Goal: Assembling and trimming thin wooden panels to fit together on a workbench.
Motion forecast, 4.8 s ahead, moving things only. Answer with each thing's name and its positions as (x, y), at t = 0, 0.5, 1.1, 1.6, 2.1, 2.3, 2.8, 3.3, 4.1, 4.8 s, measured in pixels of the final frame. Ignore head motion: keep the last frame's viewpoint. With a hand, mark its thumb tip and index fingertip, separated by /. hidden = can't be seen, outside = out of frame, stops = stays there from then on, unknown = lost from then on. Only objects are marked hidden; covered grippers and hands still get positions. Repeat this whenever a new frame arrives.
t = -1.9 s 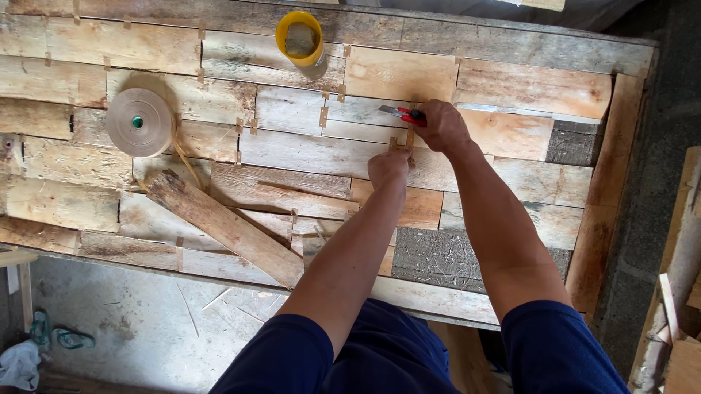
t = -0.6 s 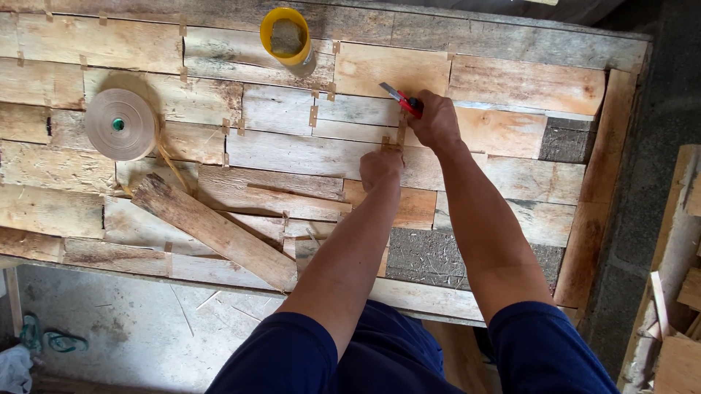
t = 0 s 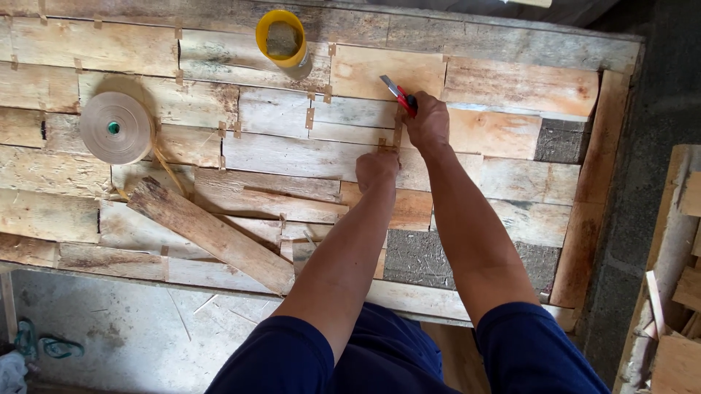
red utility knife: (401, 97) (395, 128) (423, 145) (420, 154) (415, 156) (422, 159) (404, 138) (389, 175) (307, 199) (272, 211)
strip of brown paper tape: (398, 134) (396, 144) (397, 150) (397, 152) (396, 153) (394, 152) (364, 180) (329, 212) (303, 210) (273, 199)
left hand: (392, 165)/(388, 174) (395, 160)/(390, 172) (396, 162)/(395, 160) (396, 161)/(394, 159) (395, 160)/(393, 157) (395, 161)/(393, 157) (358, 172)/(361, 173) (316, 205)/(318, 203) (308, 210)/(309, 208) (264, 172)/(276, 166)
right hand: (398, 115)/(413, 106) (395, 147)/(410, 129) (437, 157)/(433, 140) (433, 161)/(428, 149) (429, 160)/(420, 151) (443, 162)/(427, 152) (400, 152)/(419, 144) (385, 179)/(392, 171) (301, 212)/(313, 205) (278, 218)/(277, 210)

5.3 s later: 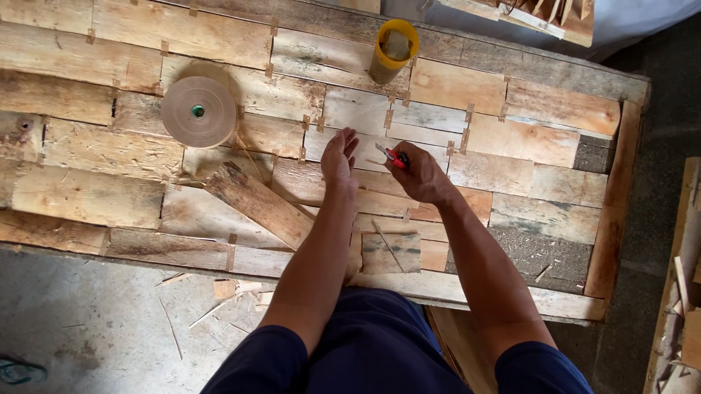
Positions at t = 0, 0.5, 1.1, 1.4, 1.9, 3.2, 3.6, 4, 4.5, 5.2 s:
red utility knife: (393, 156) (389, 125) (379, 122) (377, 121) (387, 110) (414, 126) (412, 131) (410, 131) (407, 132) (416, 137)
strip of brown paper tape: (380, 155) (390, 139) (388, 137) (388, 136) (389, 131) (387, 135) stops
left hand: (343, 135)/(350, 133) (391, 142)/(388, 148) (388, 135)/(386, 144) (387, 134)/(388, 148) (387, 136)/(385, 151) (385, 142)/(384, 145) (388, 140)/(388, 141) (387, 142)/(387, 141) (386, 142)/(386, 140) (382, 140)/(382, 137)
right hand: (387, 164)/(394, 164) (391, 129)/(398, 125) (382, 125)/(393, 120) (381, 126)/(394, 122) (389, 119)/(399, 119) (425, 135)/(419, 121) (422, 138)/(417, 126) (419, 138)/(415, 127) (412, 138)/(410, 128) (429, 147)/(425, 133)

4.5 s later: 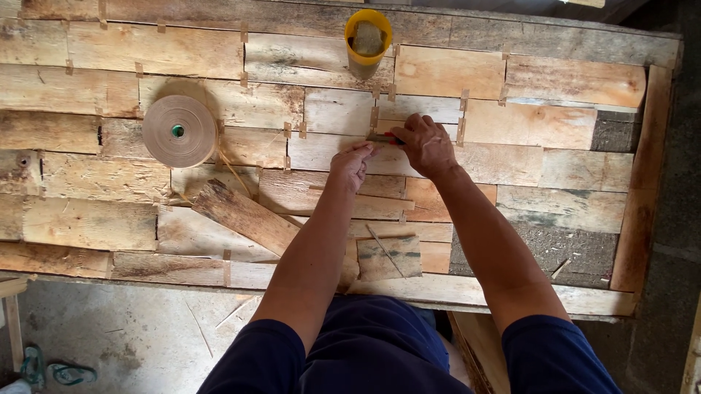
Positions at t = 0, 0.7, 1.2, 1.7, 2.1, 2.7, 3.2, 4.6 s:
red utility knife: (389, 137) (399, 140) (419, 198) (412, 237) (417, 248) (413, 262) (478, 207) (398, 157)
strip of brown paper tape: (370, 143) (371, 144) (394, 204) (396, 239) (400, 250) (402, 246) (448, 216) (399, 181)
left hand: (372, 146)/(371, 144) (367, 144)/(366, 141) (383, 194)/(387, 199) (391, 239)/(391, 239) (397, 246)/(397, 246) (394, 231)/(402, 229) (383, 212)/(388, 192) (386, 207)/(393, 183)
right hand: (394, 142)/(392, 132) (414, 150)/(408, 136) (406, 208)/(409, 195) (394, 245)/(399, 227) (400, 260)/(403, 244) (411, 265)/(416, 258) (453, 213)/(465, 211) (398, 165)/(403, 153)

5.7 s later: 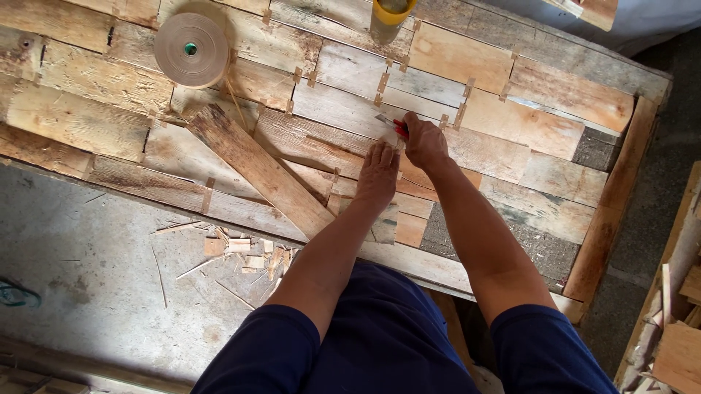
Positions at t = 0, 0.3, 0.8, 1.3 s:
red utility knife: (398, 127) (391, 131) (420, 119) (421, 121)
right hand: (398, 130)/(407, 124) (397, 131)/(405, 127) (398, 141)/(426, 126) (397, 137)/(425, 128)

